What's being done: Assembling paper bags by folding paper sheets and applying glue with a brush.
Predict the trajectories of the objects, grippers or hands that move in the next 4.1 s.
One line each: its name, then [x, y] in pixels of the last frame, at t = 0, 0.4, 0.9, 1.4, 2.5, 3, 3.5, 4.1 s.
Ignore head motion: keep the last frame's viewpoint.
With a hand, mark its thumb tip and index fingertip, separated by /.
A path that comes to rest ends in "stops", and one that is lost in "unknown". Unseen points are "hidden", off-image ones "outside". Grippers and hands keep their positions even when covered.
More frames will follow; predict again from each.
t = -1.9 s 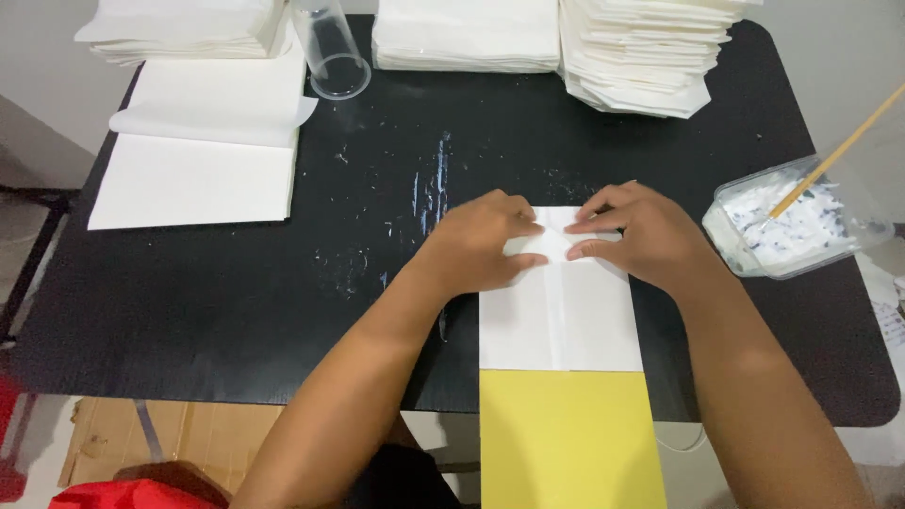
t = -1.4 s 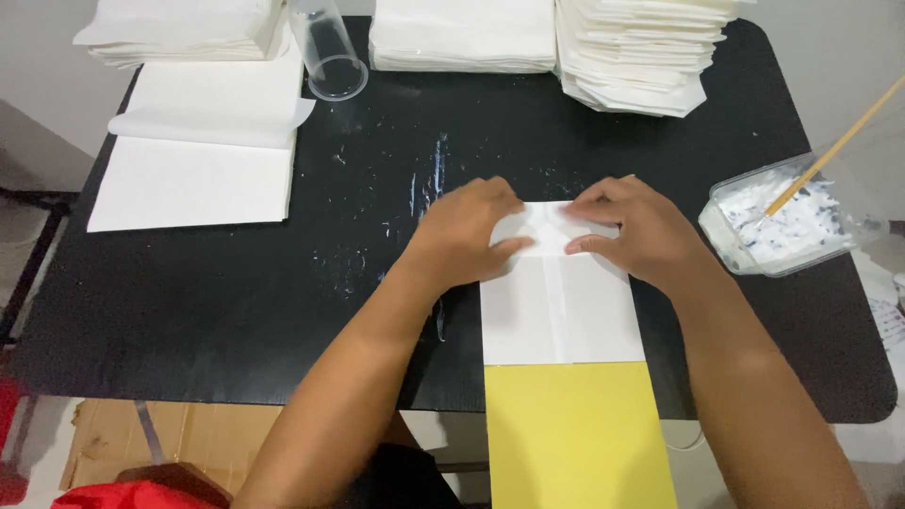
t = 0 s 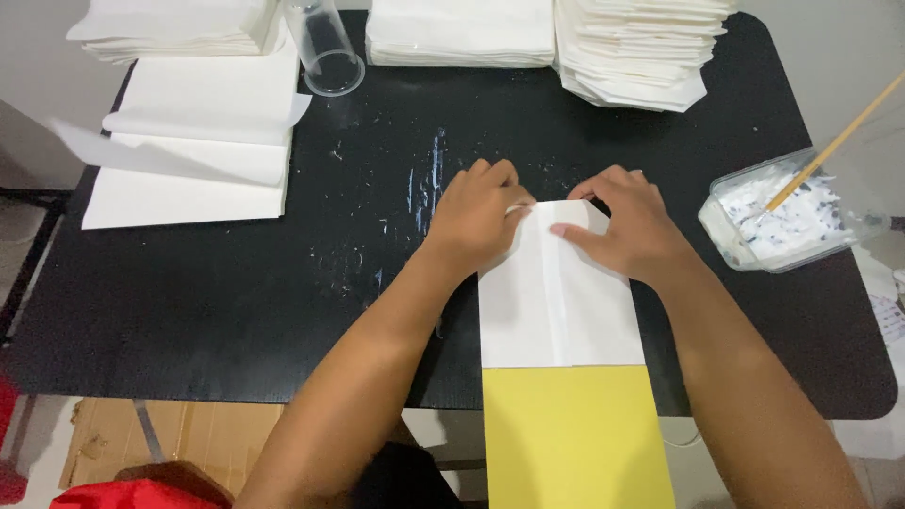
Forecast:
folded white paper bag: [559, 286] [548, 300] [562, 297] [738, 104] [856, 102] outside outside outside
yellow cardboard template: [566, 385] [544, 397] [536, 400] [571, 119] [493, 76] outside outside outside
left hand: [521, 211]/[524, 209] [540, 226]/[537, 217] [555, 212]/[560, 160] [458, 184]/[470, 134] [343, 118]/[334, 81] [267, 81]/[271, 52] [291, 87]/[301, 53] [324, 92]/[335, 66]
right hand: [565, 228]/[571, 203] [566, 249]/[575, 221] [594, 242]/[590, 231] [848, 111]/outside outside [863, 29]/outside outside outside

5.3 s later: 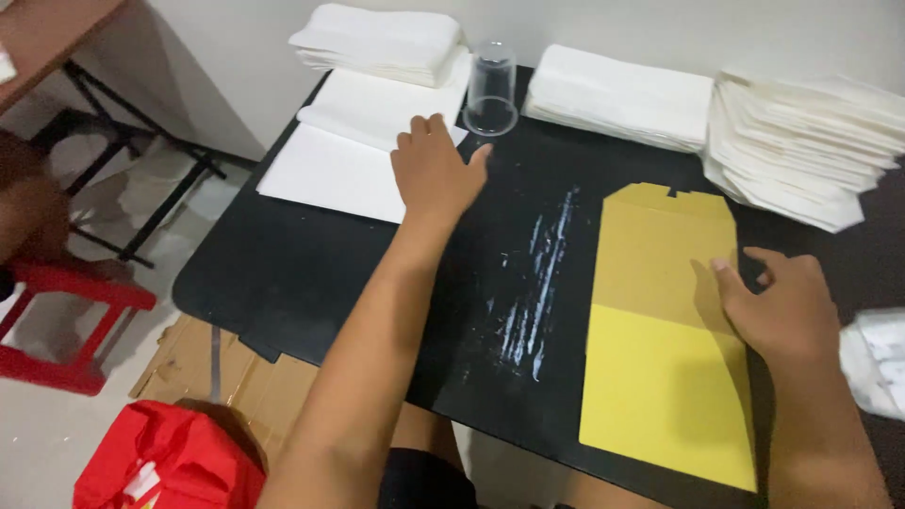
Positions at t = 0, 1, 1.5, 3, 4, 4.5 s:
white paper sheet: [375, 116] [360, 113] [360, 109] [358, 113] [342, 115] [312, 105]
left hand: [486, 146]/[440, 124] [429, 176]/[414, 116] [405, 168]/[401, 118] [386, 158]/[378, 139] [309, 159]/[336, 151] [283, 145]/[313, 117]
right hand: [718, 260]/[746, 255] [530, 211]/[529, 184] [411, 154]/[430, 135] [392, 151]/[385, 155] [412, 79]/[396, 61] [423, 84]/[402, 70]

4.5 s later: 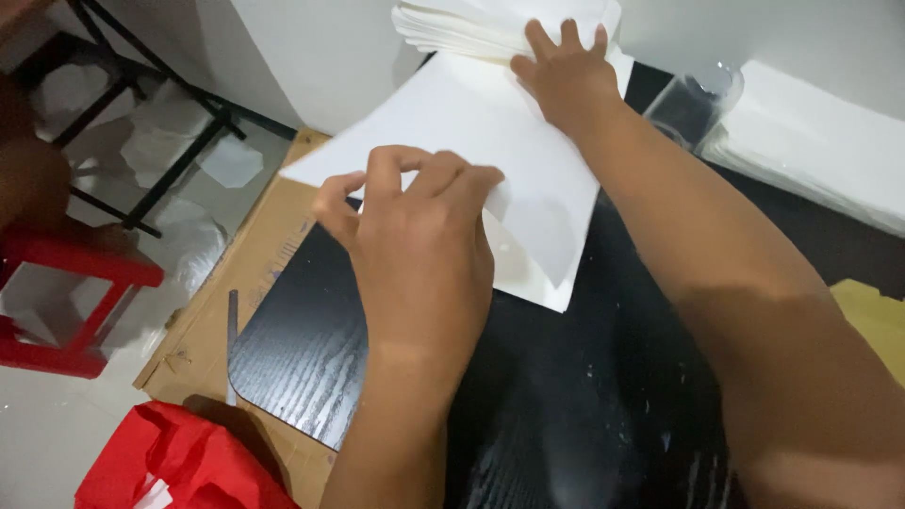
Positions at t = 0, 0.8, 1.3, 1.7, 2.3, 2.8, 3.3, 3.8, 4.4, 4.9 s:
yellow cardboard template: [877, 318] [877, 318] [877, 318] [877, 318] [877, 318] [877, 318] outside outside outside outside
white paper sheet: [481, 156] [737, 508] hidden hidden outside outside hidden outside outside outside

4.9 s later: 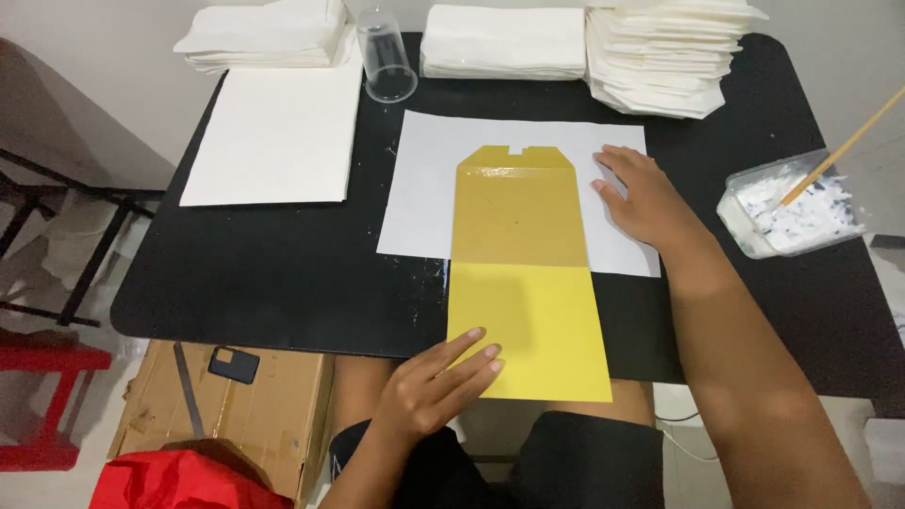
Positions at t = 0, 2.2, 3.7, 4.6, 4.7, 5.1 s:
left hand: [490, 365]/[497, 365] [620, 92]/[658, 101] [587, 471]/[775, 450] [477, 242]/[451, 197] [457, 223]/[426, 177] [413, 212]/[377, 161]

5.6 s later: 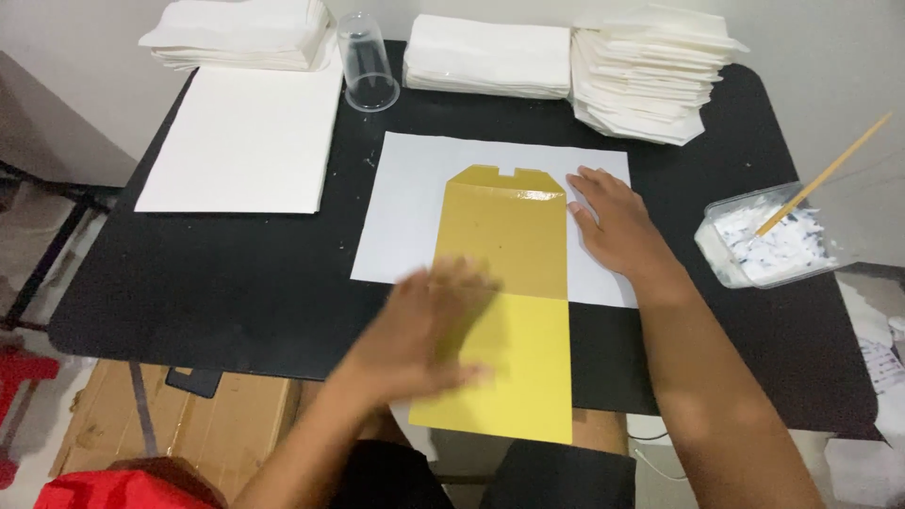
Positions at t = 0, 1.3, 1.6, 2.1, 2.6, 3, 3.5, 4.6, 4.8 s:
white paper sheet: [498, 219] [498, 219] [498, 219] [498, 219] [498, 219] [498, 219] [506, 215] [474, 209] [474, 207]
left hand: [486, 377]/[490, 281] [498, 429]/[533, 395] [503, 437]/[532, 397] [519, 473]/[539, 393] [531, 245]/[521, 182] [533, 240]/[520, 184] [533, 238]/[521, 184] [507, 199]/[509, 170] [521, 205]/[516, 163]
right hand: [574, 204]/[570, 179] [578, 205]/[572, 177] [576, 205]/[570, 178] [576, 205]/[570, 178] [572, 198]/[570, 178] [579, 202]/[597, 171] [603, 186]/[631, 162] [520, 196]/[529, 141] [532, 190]/[549, 131]

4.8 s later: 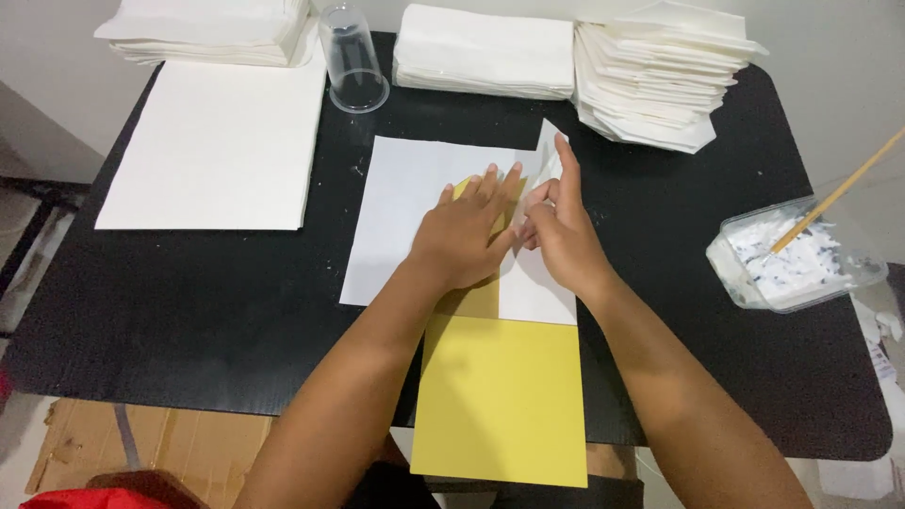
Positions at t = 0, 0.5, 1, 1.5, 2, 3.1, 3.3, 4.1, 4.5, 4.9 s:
left hand: [523, 226]/[517, 177] [516, 233]/[524, 189] [508, 234]/[513, 199] [505, 235]/[511, 198] [517, 246]/[551, 201] [529, 314]/[544, 267] [528, 316]/[544, 268] [415, 161]/[392, 140] [409, 169]/[368, 130] [431, 188]/[420, 217]
right hand: [536, 210]/[555, 144] [547, 204]/[544, 155] [537, 200]/[552, 174] [541, 213]/[567, 178] [529, 314]/[554, 274] [554, 259]/[577, 270] [525, 204]/[537, 181] [507, 192]/[519, 168] stops

